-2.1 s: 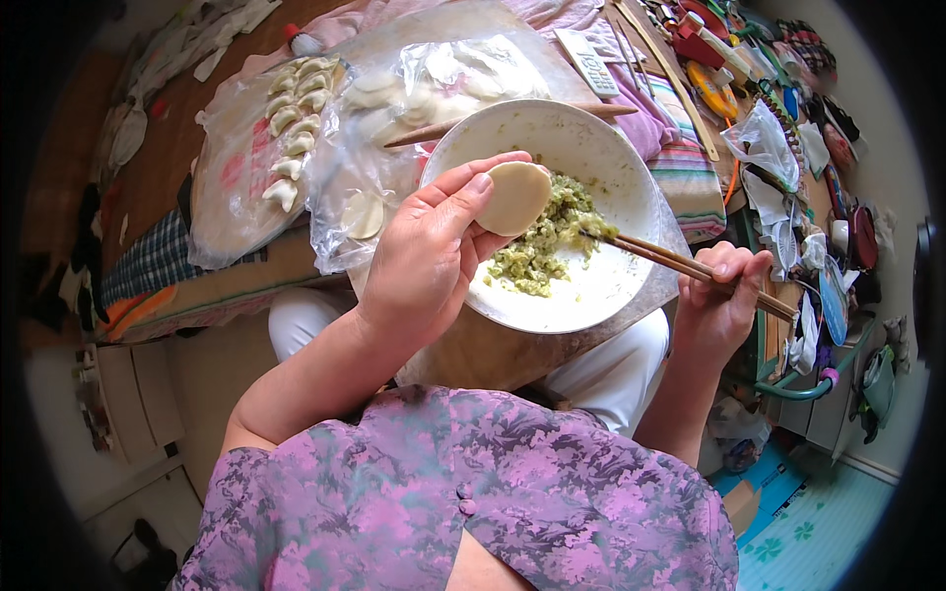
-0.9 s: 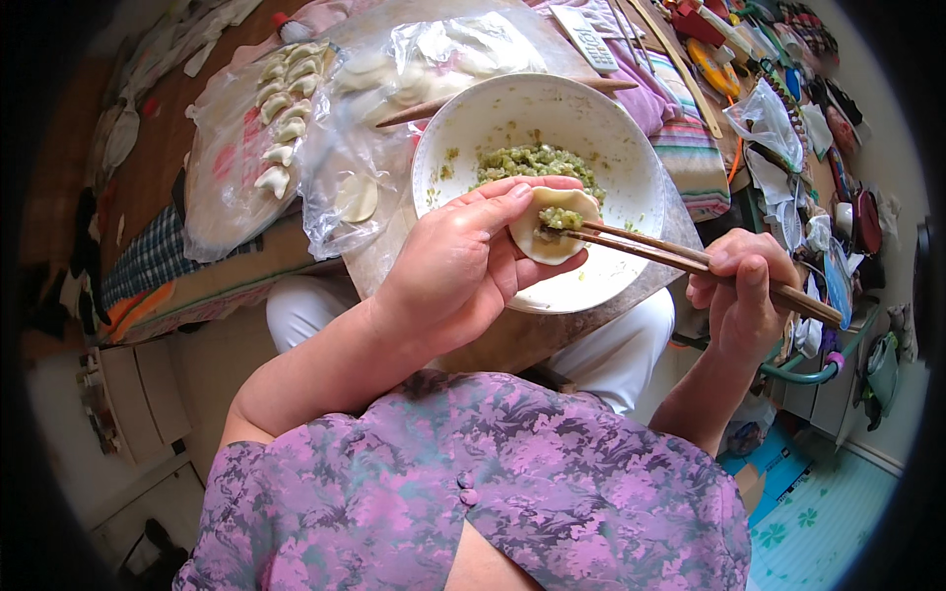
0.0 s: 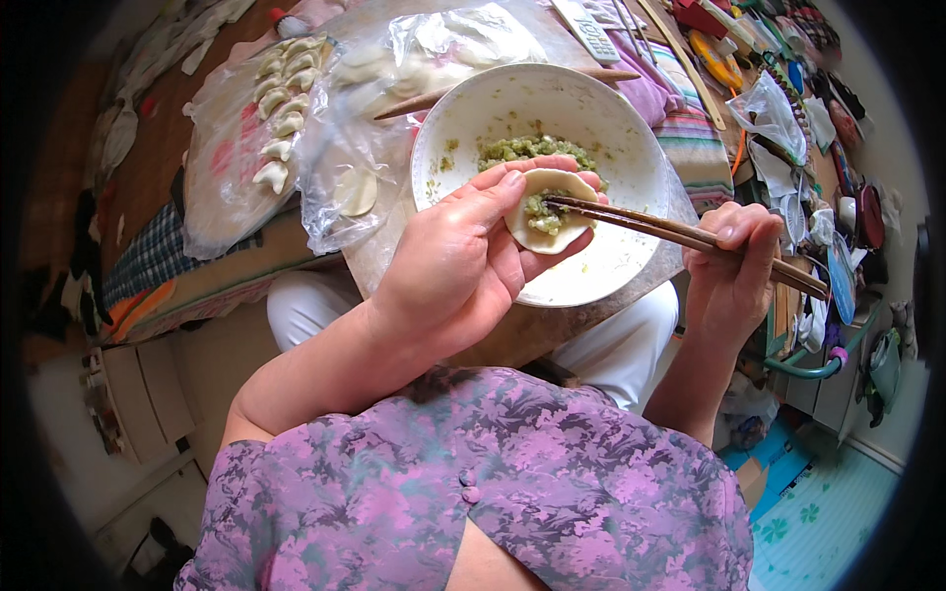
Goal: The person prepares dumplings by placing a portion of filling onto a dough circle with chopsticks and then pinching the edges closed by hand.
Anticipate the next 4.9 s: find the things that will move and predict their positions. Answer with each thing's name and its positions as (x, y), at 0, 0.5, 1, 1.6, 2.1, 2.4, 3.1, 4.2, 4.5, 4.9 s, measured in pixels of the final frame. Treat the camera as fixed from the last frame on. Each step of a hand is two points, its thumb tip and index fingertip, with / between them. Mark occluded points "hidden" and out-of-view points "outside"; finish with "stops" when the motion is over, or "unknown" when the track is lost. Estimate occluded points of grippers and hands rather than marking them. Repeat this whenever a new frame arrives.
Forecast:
pair of wooden chopsticks: (680, 233) (685, 222) (679, 244) (681, 228) (681, 233) (739, 220) (638, 310) (673, 303) (667, 307) (648, 313)
round dough wrapper (dumpling): (550, 211) (541, 209) (551, 207) (558, 216) (558, 208) (531, 189) (555, 188) (579, 232) (574, 231) (572, 244)
left hand: (511, 167)/(565, 160) (506, 170)/(557, 160) (516, 168)/(565, 159) (521, 174)/(573, 167) (517, 167)/(571, 165) (481, 143)/(544, 139) (500, 140)/(573, 147) (550, 221)/(572, 201) (531, 222)/(555, 203) (549, 228)/(571, 210)
right hand: (785, 230)/(727, 236) (794, 233)/(734, 229) (793, 233)/(731, 240) (785, 220)/(730, 229) (784, 218)/(728, 233) (834, 247)/(782, 244) (574, 238)/(588, 217) (595, 232)/(609, 224) (589, 249)/(595, 230) (572, 264)/(590, 260)

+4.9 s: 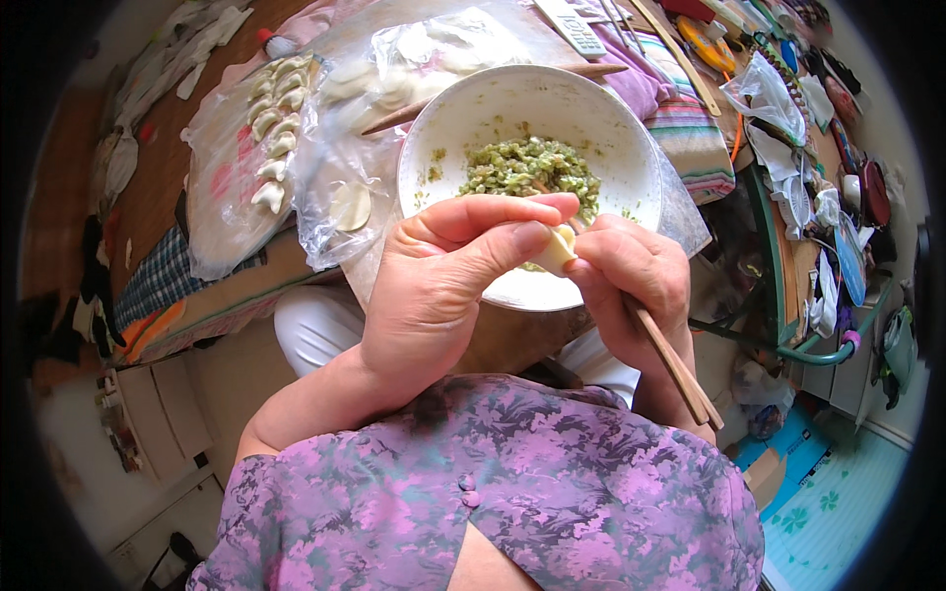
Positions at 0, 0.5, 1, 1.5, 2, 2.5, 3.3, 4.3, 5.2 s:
pair of wooden chopsticks: (639, 313) (630, 295) (624, 306) (631, 307) (633, 316) (645, 305) (656, 303) (676, 283) (678, 273)
round dough wrapper (dumpling): (554, 248) (551, 250) (560, 271) (562, 265) (563, 275) (558, 250) (566, 203) (572, 261) (266, 218)
left hand: (527, 234)/(549, 213) (522, 234)/(559, 216) (533, 253)/(559, 236) (530, 242)/(553, 228) (549, 255)/(565, 245) (521, 216)/(561, 217) (517, 201)/(539, 144) (536, 247)/(571, 180) (236, 220)/(251, 186)
right hand: (558, 267)/(576, 262) (571, 249)/(591, 260) (555, 267)/(592, 269) (558, 265)/(592, 274) (550, 273)/(588, 277) (572, 245)/(597, 260) (568, 231)/(601, 259) (595, 237)/(597, 248) (688, 228)/(648, 264)

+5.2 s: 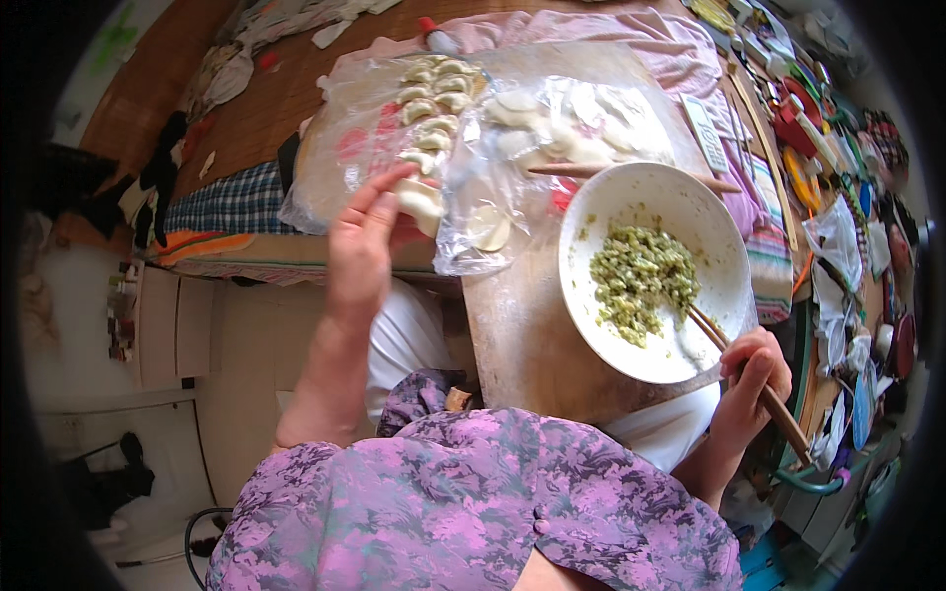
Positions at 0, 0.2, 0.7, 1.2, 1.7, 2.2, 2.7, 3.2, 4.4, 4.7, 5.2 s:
pair of wooden chopsticks: (751, 378) (746, 379) (739, 379) (741, 380) (744, 389) (758, 371) (757, 374) (765, 359) (756, 359) (769, 356) (755, 360)
round dough wrapper (dumpling): (418, 202) (360, 161) (405, 126) stops
round dough wrapper (dumpling): (488, 228) (488, 228) (488, 228) (488, 228) (488, 228) (488, 228) (492, 218) (490, 239) (604, 260) (617, 261) (672, 311)
left hand: (390, 190)/(416, 165) (341, 154)/(356, 142) (386, 112)/(387, 104) (502, 252)/(499, 240) (493, 240)/(493, 228) (466, 232)/(470, 223) (484, 240)/(488, 226) (463, 246)/(469, 233) (585, 256)/(613, 233) (601, 241)/(633, 230) (644, 252)/(686, 288)
right hand: (772, 348)/(728, 366) (766, 351)/(727, 368) (751, 353)/(718, 368) (756, 358)/(720, 369) (750, 358)/(717, 369) (771, 340)/(737, 348) (779, 348)/(742, 353) (784, 329)/(749, 338) (790, 330)/(745, 347) (838, 354)/(789, 359) (827, 373)/(772, 373)

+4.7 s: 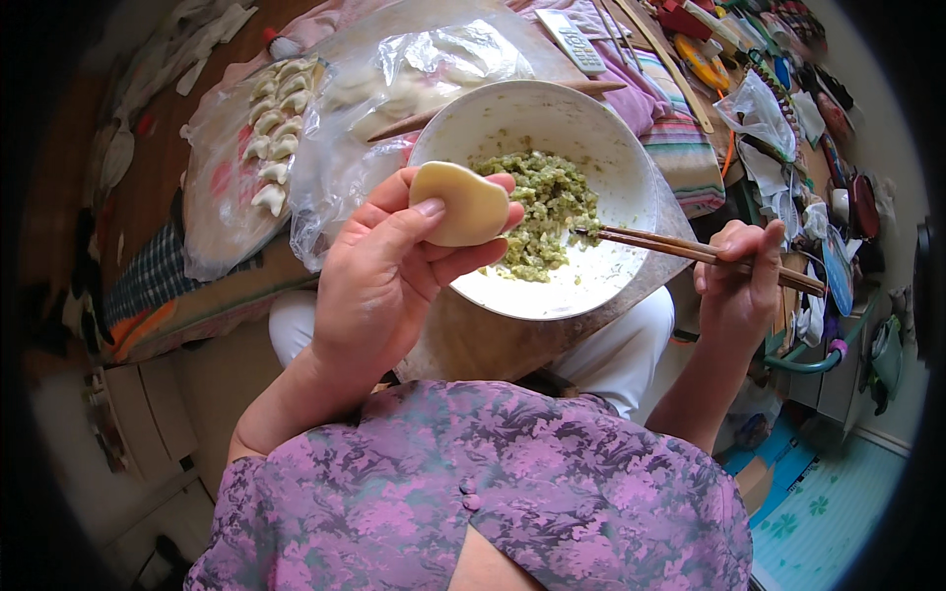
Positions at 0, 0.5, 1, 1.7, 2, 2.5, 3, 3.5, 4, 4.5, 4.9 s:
pair of wooden chopsticks: (701, 254) (678, 264) (695, 270) (668, 242) (665, 239) (672, 248) (655, 257) (696, 268) (678, 247) (669, 265) (680, 275)
round dough wrapper (dumpling): (458, 204) (552, 237) (520, 241) (535, 237) (526, 240) (528, 252) (521, 244) (468, 217) (482, 224) (537, 247) (527, 245)
left hand: (425, 191)/(470, 164) (492, 183)/(565, 206) (468, 189)/(541, 208) (494, 223)/(537, 201) (487, 219)/(532, 205) (483, 216)/(534, 203) (482, 221)/(526, 200) (412, 208)/(454, 185) (431, 218)/(471, 186) (492, 223)/(535, 201) (484, 224)/(527, 201)
right hand: (788, 232)/(725, 252) (778, 258)/(705, 273) (823, 282)/(751, 294) (777, 231)/(717, 254) (773, 220)/(721, 248) (791, 244)/(728, 267) (776, 241)/(707, 267) (712, 232)/(677, 260) (744, 233)/(691, 249) (787, 273)/(712, 284) (810, 294)/(729, 300)

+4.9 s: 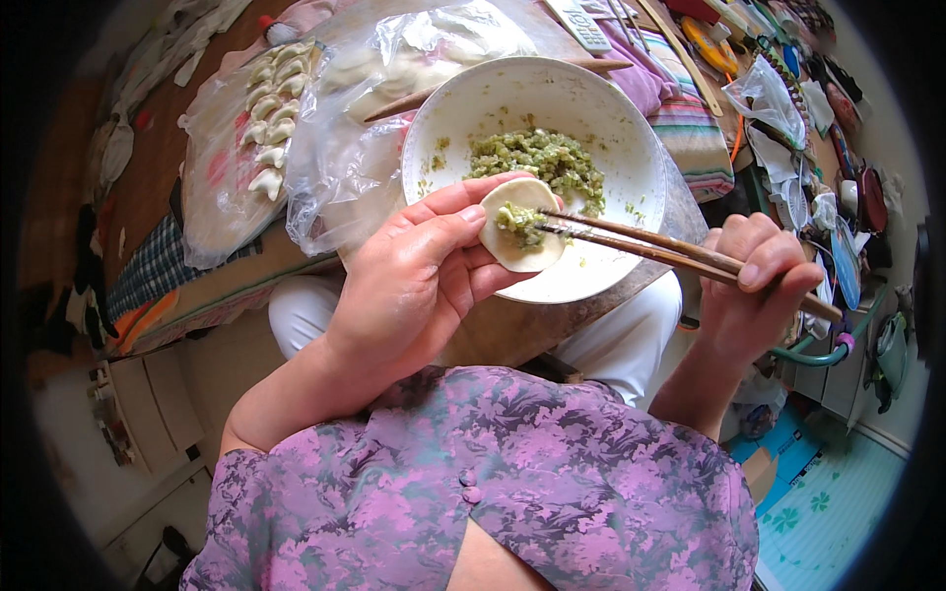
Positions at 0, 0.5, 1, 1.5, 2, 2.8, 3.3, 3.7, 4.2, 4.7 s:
pair of wooden chopsticks: (686, 256) (663, 235) (675, 237) (654, 233) (678, 296) (663, 311) (667, 313) (633, 338) (629, 327) (627, 329)
round dough wrapper (dumpling): (522, 225) (533, 238) (525, 232) (533, 236) (504, 217) (541, 249) (539, 253) (539, 257) (545, 267) (544, 279)
left hand: (475, 202)/(522, 178) (486, 215)/(538, 193) (478, 210)/(527, 188) (486, 216)/(532, 190) (451, 197)/(503, 174) (541, 294)/(556, 210) (514, 250)/(549, 216) (510, 245)/(551, 224) (507, 260)/(547, 233) (512, 269)/(557, 241)
right hand: (823, 279)/(738, 283) (778, 210)/(727, 245) (794, 215)/(739, 246) (770, 204)/(713, 233) (623, 270)/(627, 262) (558, 252)/(578, 242) (568, 260)/(584, 245) (547, 277)/(566, 268) (547, 283)/(581, 272) (548, 289)/(587, 280)

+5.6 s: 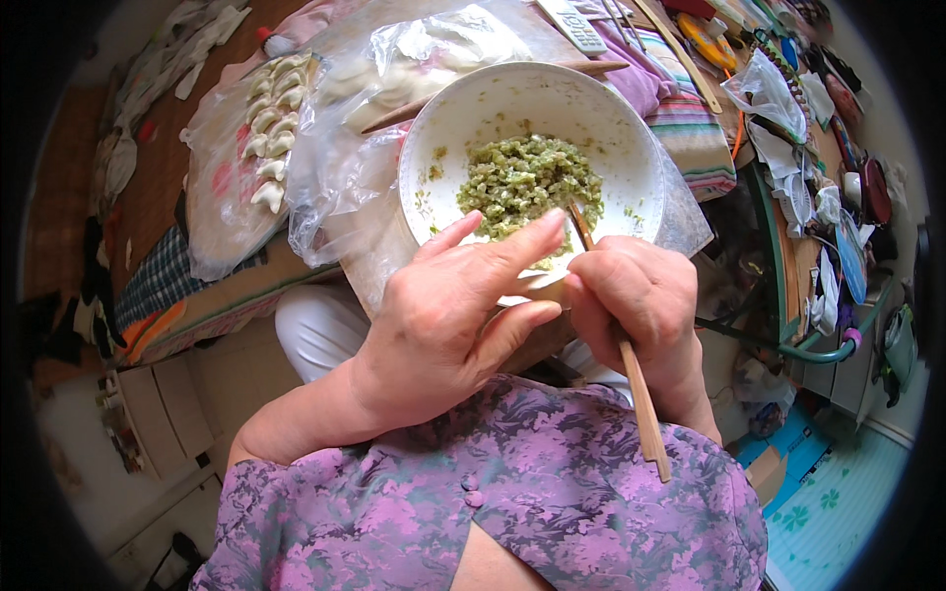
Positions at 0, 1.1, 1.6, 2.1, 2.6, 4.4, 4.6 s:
pair of wooden chopsticks: (624, 344) (643, 339) (642, 335) (654, 315) (665, 318) (681, 285) (676, 288)
round dough wrapper (dumpling): (548, 285) (561, 288) (559, 268) (561, 227) (565, 211) (219, 185) (248, 163)
left hand: (525, 296)/(562, 231) (533, 269)/(557, 252) (541, 246)/(554, 229) (527, 225)/(550, 177) (527, 224)/(542, 149) (206, 190)/(218, 177) (236, 154)/(246, 153)
right hand: (564, 295)/(594, 296) (561, 283)/(605, 298) (560, 265)/(599, 282) (569, 238)/(606, 262) (578, 230)/(604, 260) (685, 237)/(650, 269) (679, 242)/(646, 276)

